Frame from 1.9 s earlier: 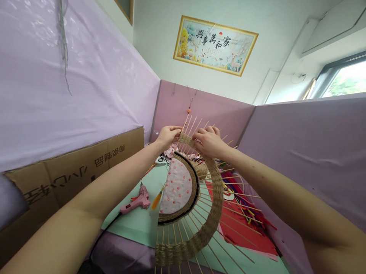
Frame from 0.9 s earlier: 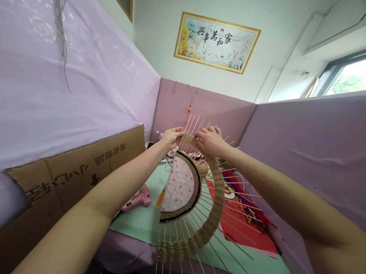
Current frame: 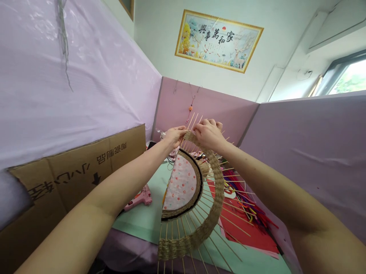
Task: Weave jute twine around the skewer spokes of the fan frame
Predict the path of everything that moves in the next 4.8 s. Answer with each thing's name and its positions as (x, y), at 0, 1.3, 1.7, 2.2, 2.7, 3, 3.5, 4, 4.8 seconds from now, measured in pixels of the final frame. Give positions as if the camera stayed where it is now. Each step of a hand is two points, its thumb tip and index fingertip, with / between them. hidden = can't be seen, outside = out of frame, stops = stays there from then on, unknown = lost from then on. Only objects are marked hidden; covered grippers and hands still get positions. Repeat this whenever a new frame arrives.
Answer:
pink hot glue gun: (142, 198) (142, 198) (142, 198) (144, 163) (169, 129) stops
left hand: (190, 131)/(186, 127) (172, 142)/(171, 139) (142, 206)/(136, 199) (145, 161)/(143, 172) (171, 129)/(172, 138) (171, 128)/(173, 136) (172, 130)/(173, 138) stops
right hand: (196, 128)/(194, 132) (199, 137)/(195, 138) (199, 138)/(196, 139) (201, 136)/(197, 137) (199, 135)/(195, 136) stops

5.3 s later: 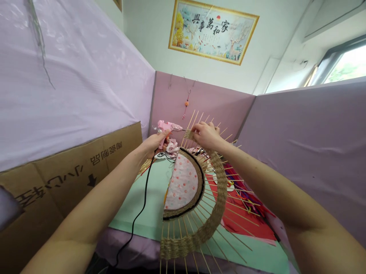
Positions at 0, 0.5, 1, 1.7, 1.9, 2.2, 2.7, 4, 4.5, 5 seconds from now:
pink hot glue gun: (166, 129) (156, 160) (146, 192) stops
strand of jute twine: hidden hidden hidden (181, 126) (181, 125) (184, 123) (186, 121) (186, 106) (185, 104) (169, 138)
right hand: (194, 133)/(191, 133) (197, 135)/(194, 134) (192, 134)/(190, 133) (190, 132)/(188, 133) (189, 132)/(187, 132) (189, 131)/(187, 131) (187, 131)/(184, 130) (186, 128)/(181, 126) (185, 126)/(179, 124) (189, 129)/(183, 128)

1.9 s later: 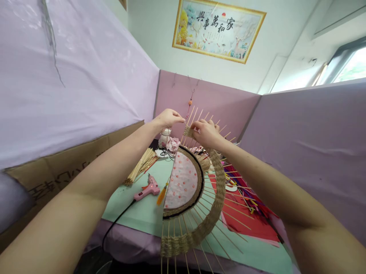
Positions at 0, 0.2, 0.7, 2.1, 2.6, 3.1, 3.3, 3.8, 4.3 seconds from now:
strand of jute twine: (185, 123) (188, 121) (190, 120) (191, 105) (189, 103) (172, 137) (178, 131) (184, 128) (184, 127)
left hand: (185, 122)/(182, 122) (188, 122)/(186, 123) (188, 119)/(190, 121) (188, 103)/(191, 102) (191, 106)/(190, 104) (175, 139)/(175, 136) (176, 122)/(179, 127) (185, 123)/(186, 128) (188, 120)/(187, 127)
right hand: (193, 130)/(191, 130) (193, 130)/(190, 130) (191, 129)/(188, 129) (190, 127)/(185, 124) (189, 125)/(183, 123) (193, 128)/(187, 127) (191, 128)/(185, 127) (195, 127)/(187, 119) (196, 128)/(188, 113)

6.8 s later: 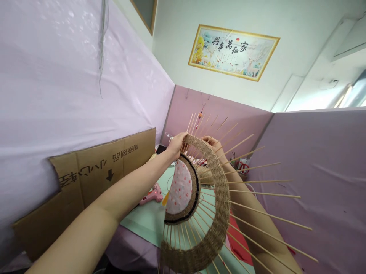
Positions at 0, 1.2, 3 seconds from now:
strand of jute twine: (204, 139) (210, 121) (225, 155)
left hand: (188, 132)/(187, 136) (195, 134)/(192, 137) (198, 128)/(201, 135)
right hand: (200, 139)/(201, 142) (213, 118)/(214, 117) (221, 157)/(219, 158)

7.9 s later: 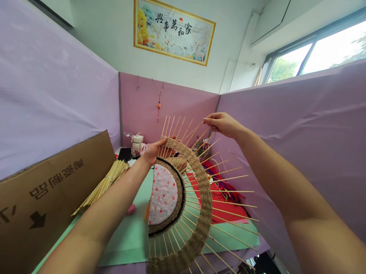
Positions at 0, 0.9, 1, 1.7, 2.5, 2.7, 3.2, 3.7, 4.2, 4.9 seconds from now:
semicircular fan frame with skewer spokes: (184, 202) (182, 200) (183, 199) (182, 201) (181, 201) (180, 201) (179, 201) (172, 194) (166, 201) (171, 200)
strand of jute twine: (202, 123) (201, 141) (198, 158) (200, 169) (200, 169) (200, 169) (196, 165) (182, 153) (176, 159) (183, 153)
left hand: (167, 139)/(175, 136) (164, 139)/(173, 136) (163, 139)/(172, 137) (162, 139)/(168, 135) (157, 138)/(163, 137) (157, 141)/(158, 137) (159, 143)/(163, 146) unknown
right hand: (201, 120)/(205, 124) (205, 143)/(207, 145) (197, 161)/(200, 161) (197, 175)/(199, 173) unknown

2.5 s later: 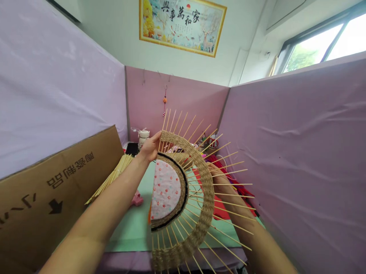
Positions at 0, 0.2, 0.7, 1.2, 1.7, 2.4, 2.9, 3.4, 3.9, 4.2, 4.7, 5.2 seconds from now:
semicircular fan frame with skewer spokes: (186, 196) (185, 196) (185, 196) (178, 189) (172, 195) (177, 195) (178, 195) (180, 197) (178, 197) (178, 198) (173, 199) (171, 199)
strand of jute twine: (207, 165) (207, 165) (203, 160) (188, 148) (183, 154) (190, 148) (194, 139) (192, 116) (200, 149) (195, 170) (190, 173) (194, 159)
left hand: (163, 133)/(169, 131) (163, 135)/(164, 132) (165, 138)/(169, 140) unknown

